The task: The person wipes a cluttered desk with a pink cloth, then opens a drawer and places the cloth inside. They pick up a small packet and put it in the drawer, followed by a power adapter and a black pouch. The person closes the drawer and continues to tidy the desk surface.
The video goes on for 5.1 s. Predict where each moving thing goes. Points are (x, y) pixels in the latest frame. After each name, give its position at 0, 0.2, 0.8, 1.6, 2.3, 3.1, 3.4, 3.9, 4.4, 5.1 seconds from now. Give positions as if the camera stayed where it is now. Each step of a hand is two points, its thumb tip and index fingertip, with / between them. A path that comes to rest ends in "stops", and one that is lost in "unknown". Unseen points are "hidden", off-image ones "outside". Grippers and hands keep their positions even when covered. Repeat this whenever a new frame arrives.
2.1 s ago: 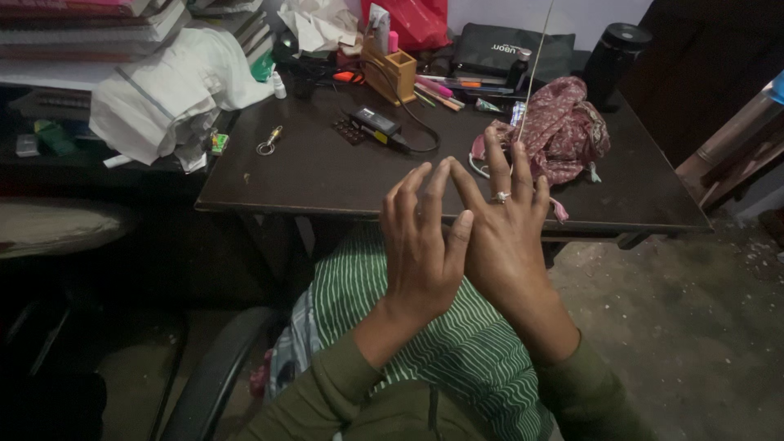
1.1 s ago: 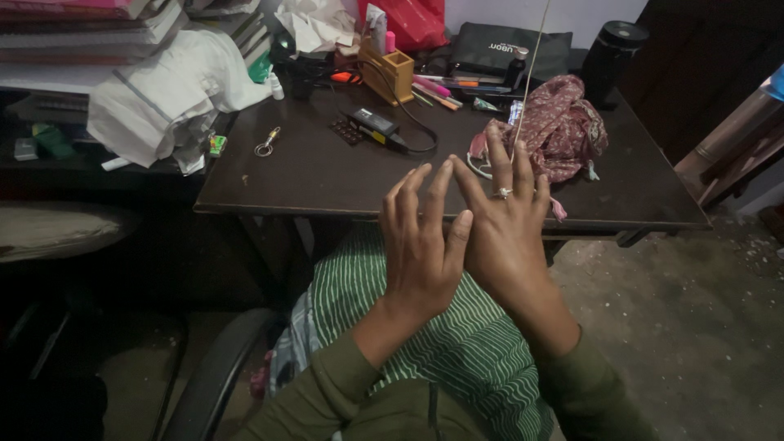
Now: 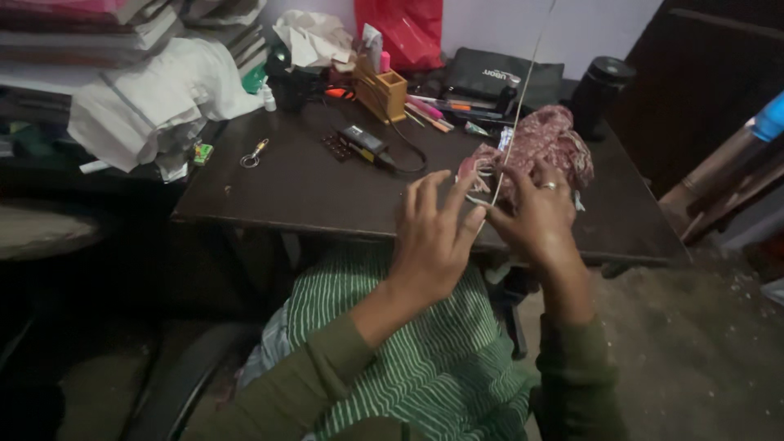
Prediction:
maroon patterned cloth with tassels: (545, 145) (545, 145) (555, 137) (573, 123) (623, 84) (717, 112) (610, 107) (302, 59) outside hidden
left hand: (479, 210)/(469, 169) (503, 200)/(494, 167) (526, 193)/(516, 171) (525, 200)/(508, 150) (581, 87)/(588, 60) (650, 178)/(628, 105) (533, 135)/(528, 118) (349, 96)/(338, 68) outside unknown
right hand: (486, 211)/(504, 164) (511, 194)/(539, 158) (526, 184)/(561, 154) (538, 153)/(551, 128) (546, 182)/(624, 137) (686, 133)/(662, 117) (573, 154)/(579, 125) (411, 144)/(423, 101) outside unknown

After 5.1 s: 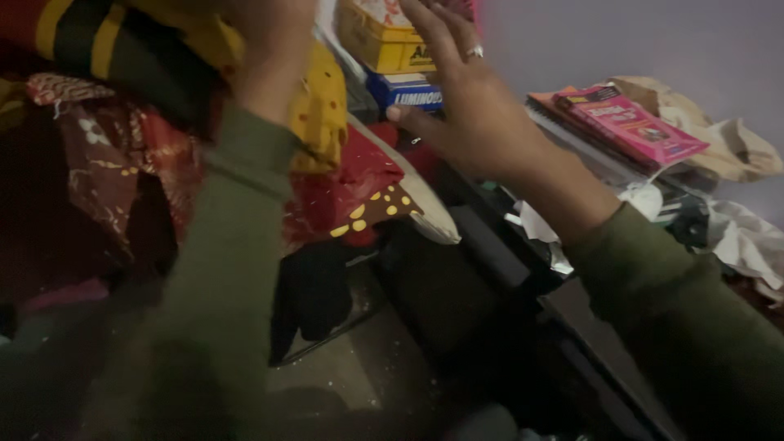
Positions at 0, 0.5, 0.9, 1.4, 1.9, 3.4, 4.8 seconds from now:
right hand: (398, 114)/outside (401, 131)/(402, 41) (466, 166)/(477, 79) (663, 294)/(712, 209) outside outside (586, 399)/(578, 365)

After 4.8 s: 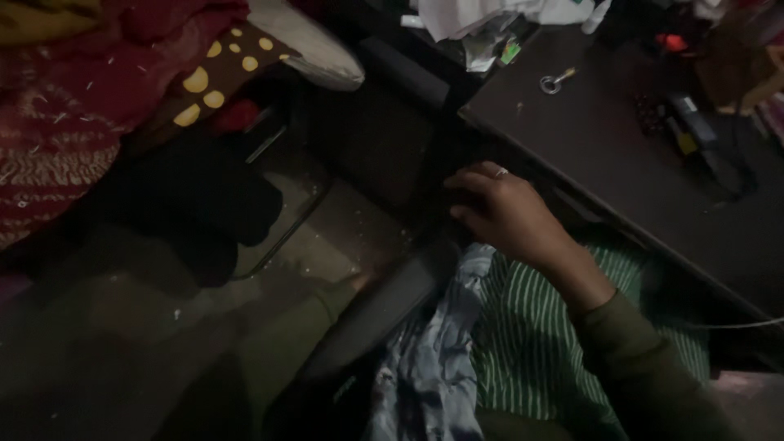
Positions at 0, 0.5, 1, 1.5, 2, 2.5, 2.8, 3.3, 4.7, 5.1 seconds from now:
plain pink cloth: hidden (394, 150) (696, 203) outside outside outside outside outside outside outside
left hand: (415, 284)/(414, 287) (415, 88)/(409, 93) (709, 203)/(697, 78) outside outside outside outside outside outside outside
right hand: (458, 216)/(450, 186) (485, 176)/(508, 115) (695, 179)/(694, 139) outside outside outside outside outside outside outside

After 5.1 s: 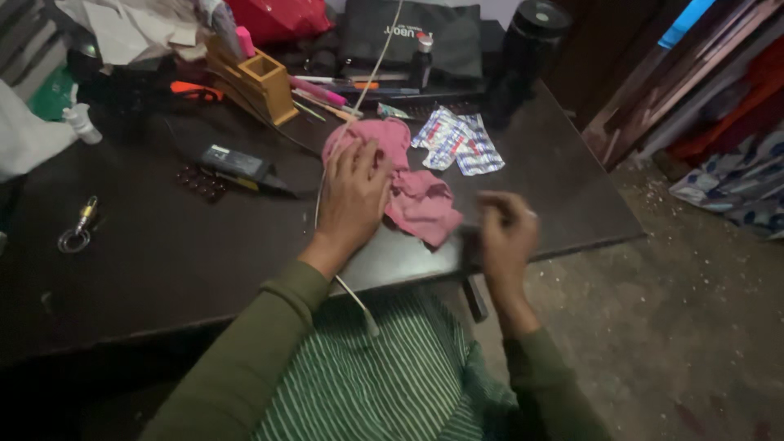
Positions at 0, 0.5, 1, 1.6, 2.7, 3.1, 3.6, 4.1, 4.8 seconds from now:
dark desk drawer: hidden (540, 251) (540, 251) (540, 251) (540, 251) (540, 251) (541, 250) (547, 259) (574, 293)
left hand: (389, 184)/(392, 161) (516, 257)/(523, 217) (509, 259)/(525, 219) (513, 262)/(526, 225) (500, 242)/(525, 215) (501, 256)/(525, 214) (504, 224)/(511, 207) (501, 232)/(510, 214) (506, 228)/(506, 211)
right hand: (488, 205)/(482, 197) (525, 237)/(516, 227) (549, 227)/(527, 208) (558, 216)/(532, 196) (490, 227)/(476, 213) (492, 229)/(476, 214) (472, 241)/(476, 232) (474, 243)/(473, 229) (477, 272)/(493, 265)

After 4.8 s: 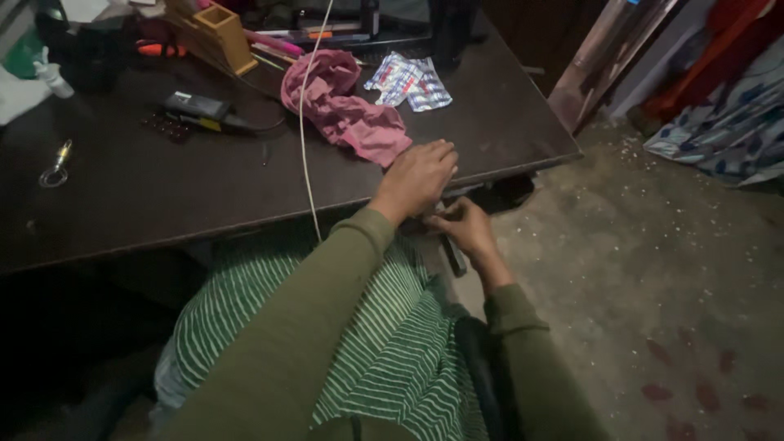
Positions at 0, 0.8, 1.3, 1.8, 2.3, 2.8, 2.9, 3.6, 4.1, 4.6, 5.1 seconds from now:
plain pink cloth: (343, 110) (343, 110) (343, 110) (343, 110) (343, 110) (353, 100) (349, 94) (458, 61) (524, 108) (527, 217) (497, 211)
dark desk drawer: (488, 200) (500, 225) stops
white plastic packet: hidden (483, 208) (467, 203) hidden hidden hidden hidden hidden hidden hidden hidden
left hand: (455, 173)/(455, 158) (457, 176)/(453, 160) (456, 176)/(456, 160) (455, 179)/(460, 162) (456, 185)/(462, 162) (373, 134)/(351, 70) (371, 121)/(348, 71) (435, 105)/(428, 66) (528, 163)/(515, 122) (476, 246)/(479, 234) (474, 214)/(467, 206)
right hand: (434, 222)/(450, 216) (454, 250)/(465, 239) (449, 203)/(472, 195) (443, 198)/(439, 199) (451, 201)/(448, 200) (495, 180)/(493, 188) (503, 173)/(501, 181) (520, 132)/(508, 122) (529, 164)/(531, 118) (527, 230)/(544, 207) (463, 228)/(466, 217)

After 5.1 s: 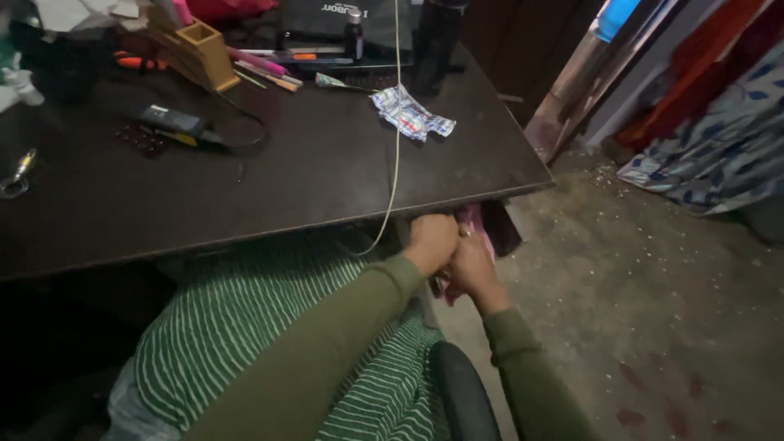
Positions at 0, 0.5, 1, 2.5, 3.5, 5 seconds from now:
plain pink cloth: (475, 239) (474, 229) (487, 256) (481, 294) (465, 264) (474, 275)
left hand: (455, 241)/(448, 232) (459, 251)/(454, 235) (477, 249)/(475, 243) (476, 238)/(459, 232) (480, 222)/(455, 225) (478, 248)/(467, 233)
right hand: (443, 255)/(447, 243) (447, 248)/(450, 228) (454, 254)/(461, 247) (480, 299)/(478, 281) (435, 256)/(432, 252) (460, 266)/(465, 250)

